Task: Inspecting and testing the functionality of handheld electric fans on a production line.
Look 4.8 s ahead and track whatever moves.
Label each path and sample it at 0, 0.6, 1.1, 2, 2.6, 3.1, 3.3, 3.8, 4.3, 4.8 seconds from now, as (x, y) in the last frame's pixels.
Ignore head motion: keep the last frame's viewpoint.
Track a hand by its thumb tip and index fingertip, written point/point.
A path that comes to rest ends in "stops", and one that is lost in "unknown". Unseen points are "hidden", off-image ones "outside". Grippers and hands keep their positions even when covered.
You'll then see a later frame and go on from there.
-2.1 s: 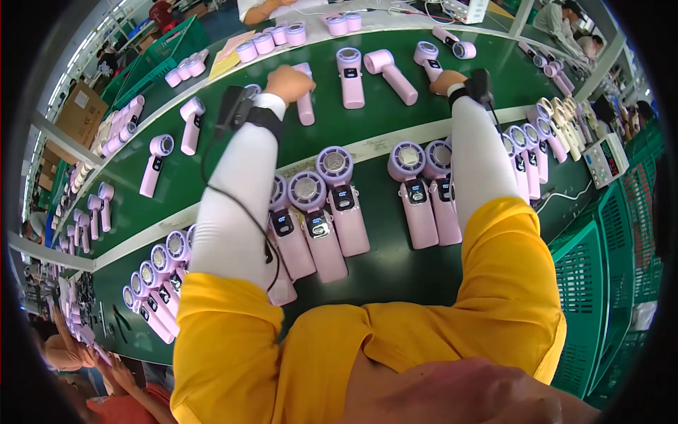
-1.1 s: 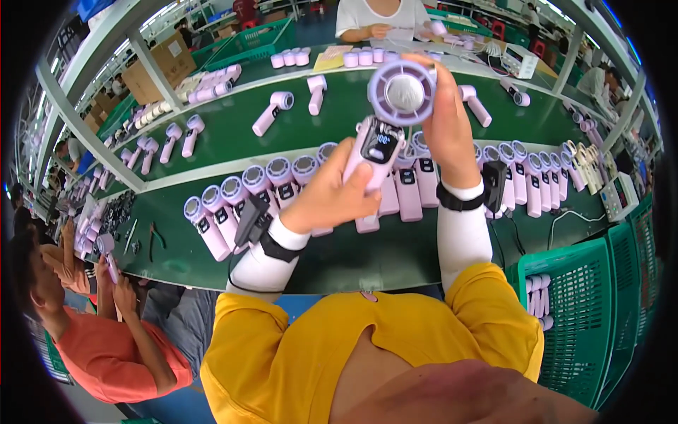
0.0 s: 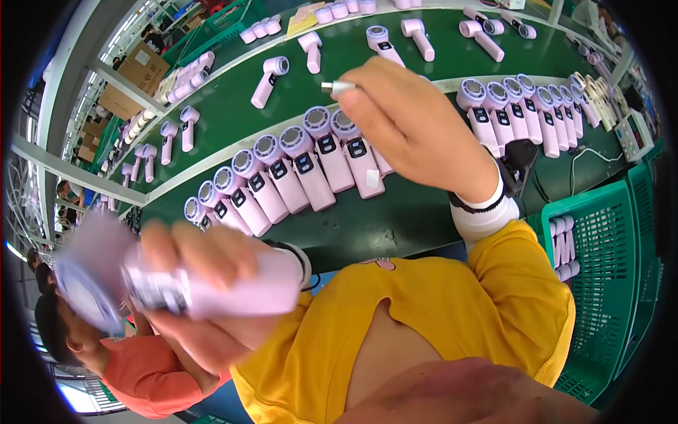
lilac handheld fan: (169, 284) (299, 121) (323, 124) (216, 373) (427, 28) (448, 31) stops
lilac handheld fan: (311, 51) (311, 51) (311, 51) (311, 51) (311, 51) (343, 37) (371, 31) (425, 101) (346, 137) (286, 182)
white charging cable: (339, 88) (363, 101) (397, 125) (519, 45) hidden (618, 142) (616, 151) (464, 124) (455, 34) (455, 72)
left hand: (152, 341)/(143, 235) (337, 143)/(335, 84) (349, 162)/(342, 87) (233, 395)/(148, 360) (425, 53)/(418, 45) (349, 59)/(342, 58) (366, 28)/(365, 31) (423, 149)/(428, 125) (354, 165)/(355, 128) (296, 186)/(291, 163)
right hand: (349, 106)/(348, 91) (377, 105)/(384, 119) (402, 129)/(416, 139) (538, 50)/(513, 49) unknown

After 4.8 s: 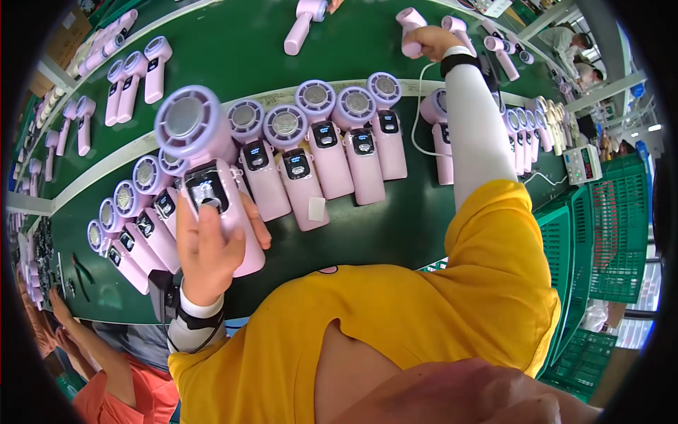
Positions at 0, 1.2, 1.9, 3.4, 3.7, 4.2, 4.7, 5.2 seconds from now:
lilac handheld fan: (210, 185) (250, 221) (251, 219) (309, 224) (388, 209) (407, 210) (404, 206) (397, 206)
lilac handheld fan: (411, 32) (281, 221) (281, 246) (472, 49) stops
white charging cable: (426, 68) (318, 196) (304, 213) (414, 211) (469, 238) (463, 235) (463, 201) (472, 204)
left hand: (230, 213)/(221, 176) (246, 203)/(255, 128) (212, 193)/(226, 135) (309, 275)/(309, 200) (374, 263)/(392, 165) (392, 263)/(418, 173) (397, 260)/(421, 177) (406, 242)/(422, 166)
right hand: (405, 38)/(408, 39) (312, 243)/(295, 184) (298, 236)/(285, 206) (448, 104)/(330, 59) (561, 126)/(449, 61) (568, 108)/(461, 36) (556, 86)/(464, 22) (532, 94)/(508, 45)

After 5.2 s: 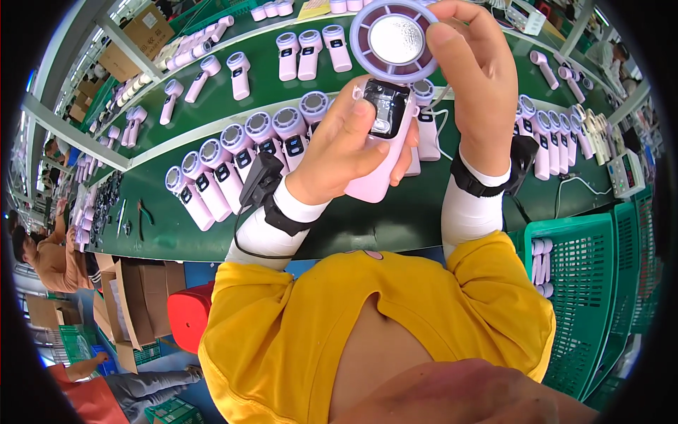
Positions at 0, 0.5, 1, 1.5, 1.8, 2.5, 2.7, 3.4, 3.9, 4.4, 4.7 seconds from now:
lilac handheld fan: (383, 104) (374, 111) (174, 212) (176, 209) (180, 201) (183, 192) (183, 191) (184, 199) stops
lilac handheld fan: (308, 54) (308, 54) (308, 54) (308, 54) (308, 54) (308, 54) (308, 54) (308, 54) (308, 54) (308, 54) (334, 38)
lilac handheld fan: (337, 48) (337, 48) (337, 48) (337, 48) (337, 48) (337, 48) (337, 48) (337, 48) (337, 48) (337, 48) (351, 32)
white charging cable: (442, 111) (432, 119) (442, 188) (535, 270) (543, 257) (449, 222) (528, 400) (464, 178) (207, 184) (218, 201) (247, 196)
left hand: (383, 112)/(406, 92) (386, 145)/(385, 83) (180, 205)/(180, 201) (185, 197)/(177, 199) (195, 193)/(182, 189) (202, 187)/(186, 193) (201, 190)/(186, 191) (279, 187)/(275, 164) (239, 178)/(254, 175) (251, 193)/(265, 191) (266, 186)/(284, 184)
right hand: (439, 27)/(434, 13) (442, 25)/(423, 22) (596, 277)/(587, 266) (583, 351)/(574, 355) (580, 345)/(570, 348) (553, 349)/(537, 360) (536, 367)/(522, 378) (565, 41)/(540, 8) (360, 24)/(363, 25) (369, 42)/(388, 48) (378, 54)/(393, 50)

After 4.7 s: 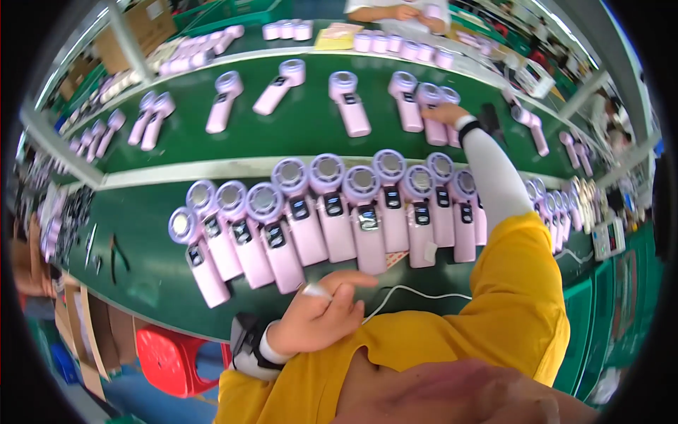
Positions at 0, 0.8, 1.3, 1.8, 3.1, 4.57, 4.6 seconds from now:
lilac handheld fan: (432, 113) outside (315, 405) (390, 379) (393, 291) (404, 285) (402, 281)
lilac handheld fan: (452, 114) (400, 350) (404, 297) (426, 320) (443, 277) (445, 262) (445, 259)
white charging cable: (316, 290) (343, 215) (299, 228) (336, 248) (320, 256) (330, 258) (333, 258)
left hand: (348, 284)/(363, 280) (390, 244)/(388, 224) (346, 233)/(358, 224) (398, 285)/(409, 236) (362, 267)/(389, 238) (385, 290)/(389, 233) (383, 290)/(386, 232)
right hand: (419, 114)/(428, 110) (395, 233)/(395, 220) (416, 221)/(423, 198) (429, 240)/(413, 213) (426, 248)/(411, 215) (430, 255)/(414, 215) (429, 253)/(414, 214)

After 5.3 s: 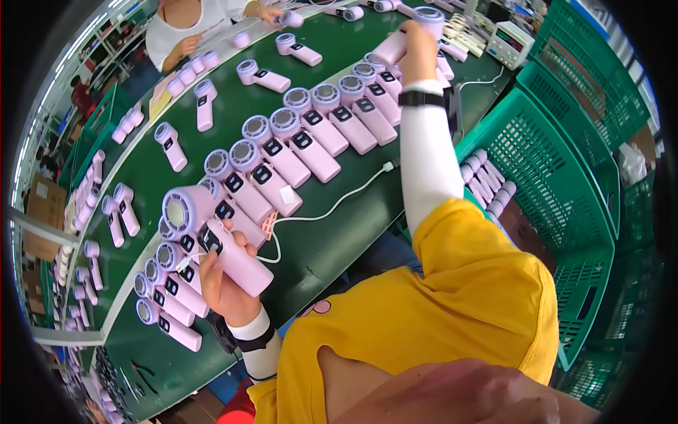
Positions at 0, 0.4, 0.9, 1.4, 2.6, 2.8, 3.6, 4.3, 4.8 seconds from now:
lilac handheld fan: (217, 242) (225, 236) (222, 232) (185, 232) (229, 225) (228, 224) (228, 228) (239, 166) (260, 170)
lilac handheld fan: (408, 37) (470, 81) (477, 92) stops
white charging cable: (185, 263) (194, 251) (194, 247) (285, 226) (268, 126) (293, 188) (311, 75) (257, 53) (312, 72)
left hand: (215, 261)/(218, 225) (215, 249)/(225, 218) (217, 242)/(224, 216) (175, 243)/(185, 205) (245, 218)/(223, 195) (243, 217)/(223, 198) (240, 222)/(224, 204) (274, 190)/(228, 159) (303, 218)/(284, 173)
right hand: (407, 26)/(401, 25) (467, 70)/(468, 71) (472, 85)/(475, 86) (202, 172)/(199, 170) (245, 57)/(232, 69) (227, 89)/(215, 98) (241, 112)/(236, 124) (237, 70)/(221, 63) (290, 48)/(256, 36)

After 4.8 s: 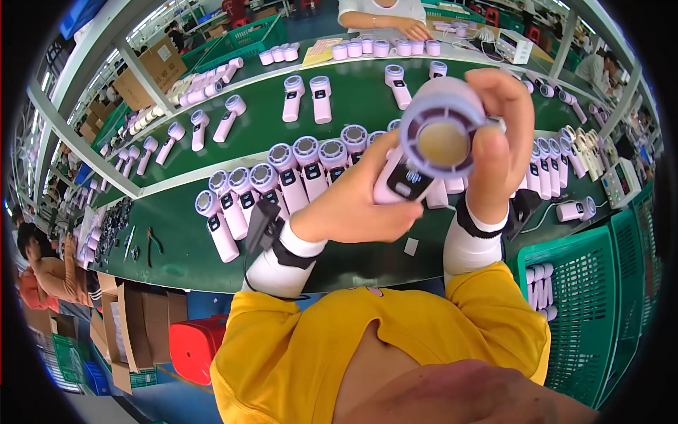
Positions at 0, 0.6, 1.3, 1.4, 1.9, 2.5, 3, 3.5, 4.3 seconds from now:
lilac handheld fan: (422, 161) (210, 374) (354, 165) (350, 160) (365, 163) (350, 146) (141, 250) (310, 87) (318, 102)
white charging cable: (498, 124) (510, 127) (391, 196) (390, 185) (395, 187) (377, 160) (526, 87) (615, 161) (539, 164)
left hand: (421, 215)/(421, 176) outside/(210, 378) (337, 207)/(363, 136) (340, 206)/(362, 135) (338, 187)/(356, 133) (343, 181)/(338, 125) (148, 348)/(107, 262) (320, 100)/(312, 97) (215, 230)/(205, 233)
right hand: (497, 103)/(473, 76) (527, 131)/(491, 118) (402, 194)/(407, 197) (401, 180)/(408, 191) (406, 183)/(412, 193) (379, 164)/(385, 171) (539, 101)/(523, 85) (630, 174)/(614, 149) (615, 155)/(599, 137)

